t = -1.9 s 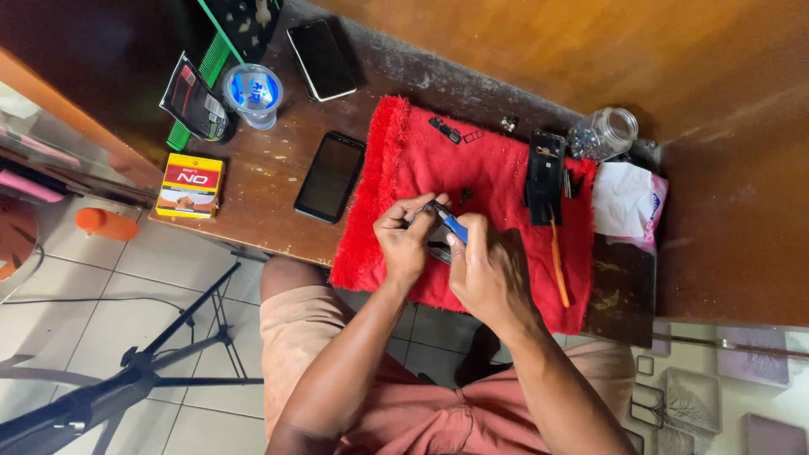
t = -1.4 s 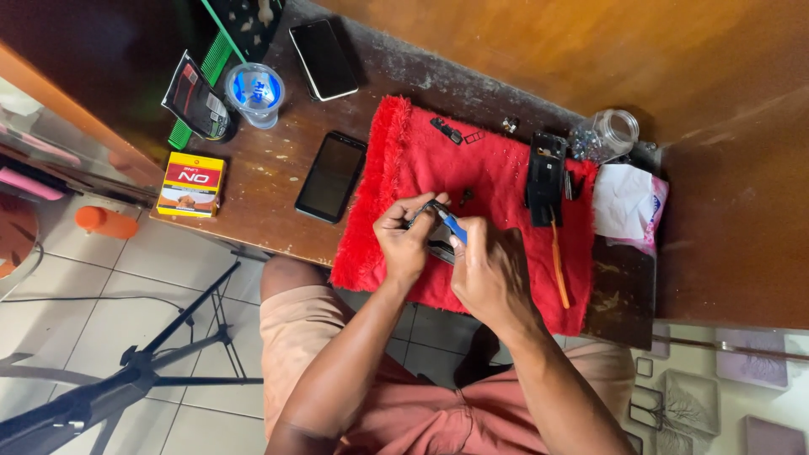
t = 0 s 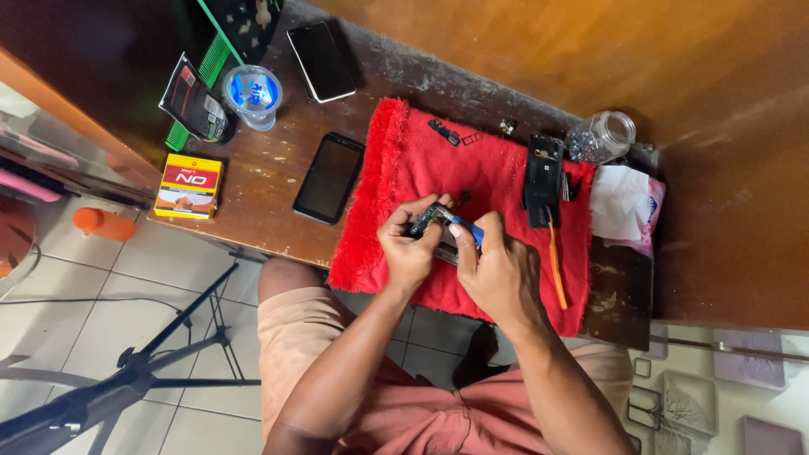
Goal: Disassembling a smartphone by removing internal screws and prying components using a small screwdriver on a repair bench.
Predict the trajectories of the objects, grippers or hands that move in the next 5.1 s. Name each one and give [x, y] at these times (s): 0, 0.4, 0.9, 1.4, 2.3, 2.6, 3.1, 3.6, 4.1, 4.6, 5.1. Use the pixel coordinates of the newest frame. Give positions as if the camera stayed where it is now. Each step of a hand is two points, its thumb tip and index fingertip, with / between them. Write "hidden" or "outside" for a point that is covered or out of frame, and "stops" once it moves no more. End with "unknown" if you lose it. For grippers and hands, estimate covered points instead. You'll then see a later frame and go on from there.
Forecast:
opened smartphone frame with flex cables: [440, 236] [439, 236] [440, 235] [438, 235] [445, 228] [451, 236] [482, 212] [418, 149] [425, 153] [456, 147] [456, 153]
small blue-handled screwdriver: [464, 227] [466, 229] [466, 230] [468, 232] [505, 219] [516, 213] [548, 160] [536, 174] [525, 147] [539, 190] [495, 218]
left hand: [441, 221]/[435, 196] [441, 222]/[436, 197] [442, 220]/[435, 194] [444, 222]/[437, 197] [416, 204]/[408, 186] [356, 204]/[410, 193] [472, 209]/[469, 192] [405, 166]/[400, 145] [426, 180]/[412, 141] [454, 218]/[430, 122] [459, 227]/[435, 129]
right hand: [457, 231]/[478, 230] [457, 231]/[467, 233] [451, 232]/[462, 226] [460, 231]/[460, 237] [502, 218]/[498, 219] [519, 213]/[506, 205] [547, 164]/[550, 155] [537, 170]/[542, 166] [522, 142]/[528, 141] [548, 193]/[549, 180] [493, 223]/[493, 210]

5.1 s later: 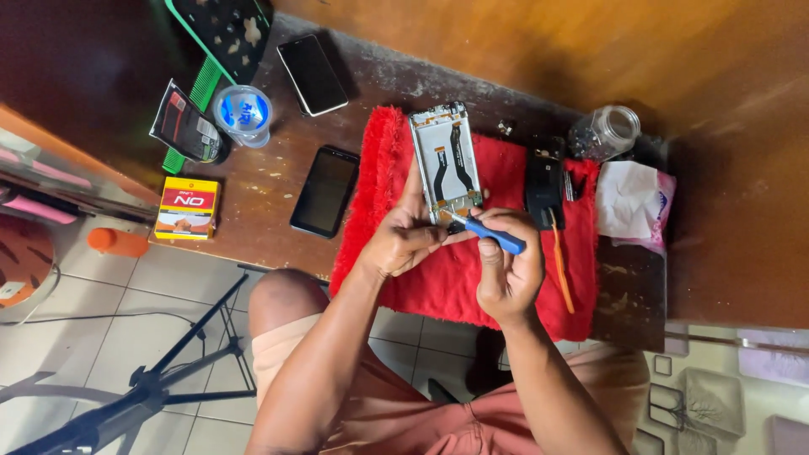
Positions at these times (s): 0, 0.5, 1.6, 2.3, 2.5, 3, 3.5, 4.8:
opened smartphone frame with flex cables: [446, 166] [448, 169] [450, 182] [452, 176] [452, 177] [467, 178] [467, 184] [458, 182]
small blue-handled screwdriver: [487, 233] [481, 232] [512, 217] [501, 221] [503, 221] [510, 219] [518, 222] [475, 242]
left hand: [453, 242]/[424, 142] [454, 243]/[424, 144] [456, 209]/[448, 181] [454, 205]/[457, 200] [455, 209]/[458, 206] [469, 222]/[466, 218] [474, 232]/[466, 172] [467, 232]/[431, 153]
right hand: [485, 238]/[485, 224] [478, 237]/[481, 224] [524, 224]/[527, 211] [511, 228]/[512, 215] [515, 228]/[513, 215] [513, 217]/[513, 210] [525, 220]/[524, 212] [467, 242]/[476, 232]

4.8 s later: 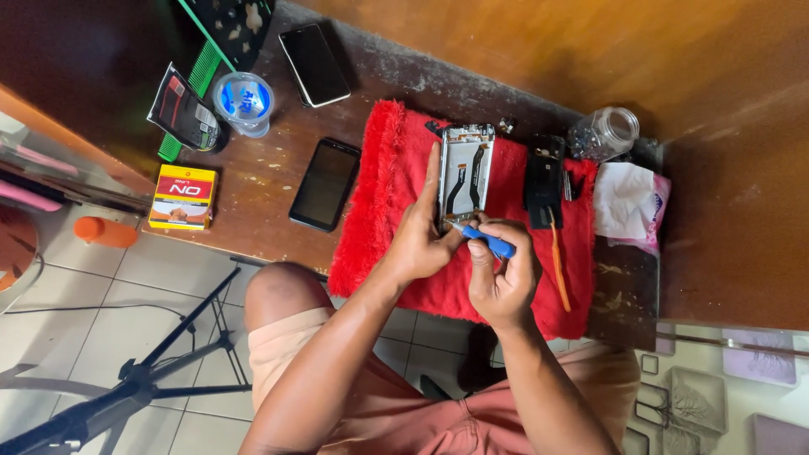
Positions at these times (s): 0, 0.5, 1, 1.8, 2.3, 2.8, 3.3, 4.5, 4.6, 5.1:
opened smartphone frame with flex cables: [464, 177] [457, 174] [453, 171] stops
left hand: [471, 228]/[437, 147] [460, 219]/[425, 144] [456, 216]/[420, 145] [457, 215]/[418, 142] [458, 214]/[416, 143] [459, 217]/[421, 145] [456, 213]/[414, 142] stops
right hand: [474, 237]/[482, 228] [466, 233]/[486, 243] [461, 244]/[484, 225] [467, 239]/[478, 240] [456, 238]/[478, 220] [464, 237]/[481, 248] [459, 239]/[468, 237] [445, 241]/[475, 225] [457, 236]/[469, 240] [465, 231]/[483, 252]

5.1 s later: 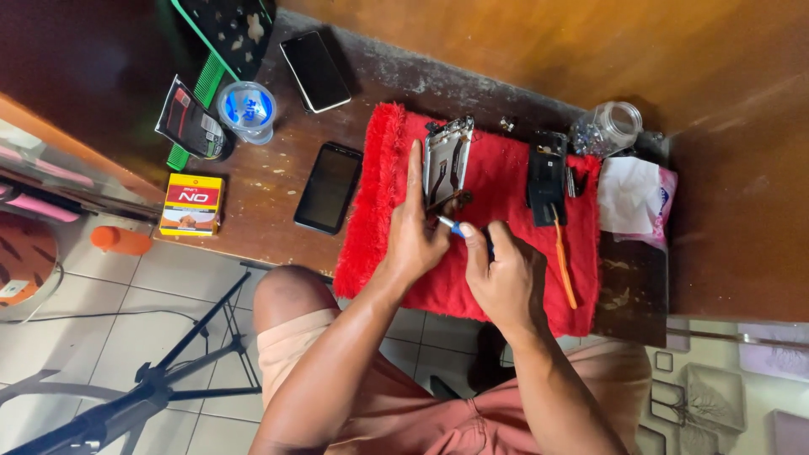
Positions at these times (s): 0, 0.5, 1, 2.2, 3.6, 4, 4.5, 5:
opened smartphone frame with flex cables: [446, 168] [450, 169] [441, 166] [448, 171] [466, 176] [475, 181] [481, 184] [456, 175]
left hand: [455, 211]/[412, 146] [460, 212]/[421, 149] [451, 206]/[422, 163] [453, 210]/[430, 160] [462, 219]/[448, 163] [465, 220]/[462, 165] [467, 220]/[468, 170] [449, 213]/[432, 156]
right hand: [464, 230]/[483, 250] [461, 233]/[476, 246] [450, 238]/[465, 244] [454, 241]/[464, 243] [458, 238]/[468, 257] [468, 236]/[467, 263] [475, 236]/[463, 269] [466, 238]/[461, 260]

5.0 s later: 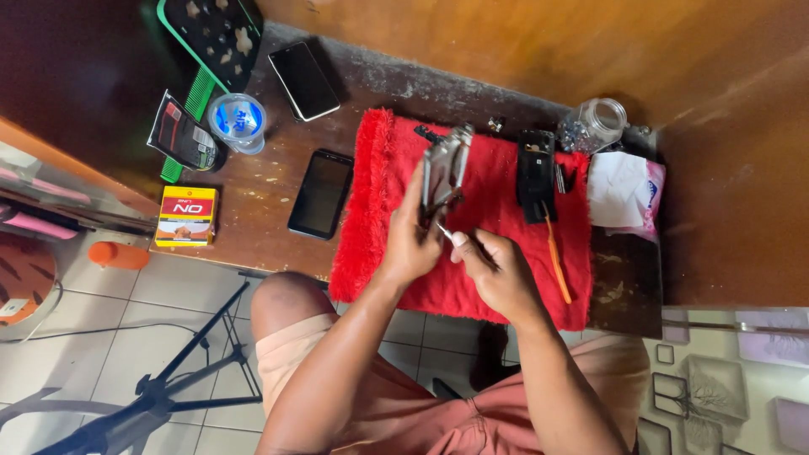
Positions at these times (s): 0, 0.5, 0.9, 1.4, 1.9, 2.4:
opened smartphone frame with flex cables: [445, 174] [403, 171] [417, 185] [414, 186] [420, 175] [422, 172]
small blue-handled screwdriver: [460, 244] [505, 189] [519, 165] [514, 166] [503, 193] [487, 205]
left hand: [440, 212]/[420, 157] [424, 191]/[397, 159] [436, 193]/[410, 167] [432, 197]/[426, 152] [452, 194]/[451, 175] [458, 186]/[457, 182]
right hand: [458, 235]/[454, 257] [496, 190]/[499, 181] [510, 163]/[514, 160] [505, 167]/[509, 163] [497, 195]/[497, 184] [483, 203]/[482, 193]

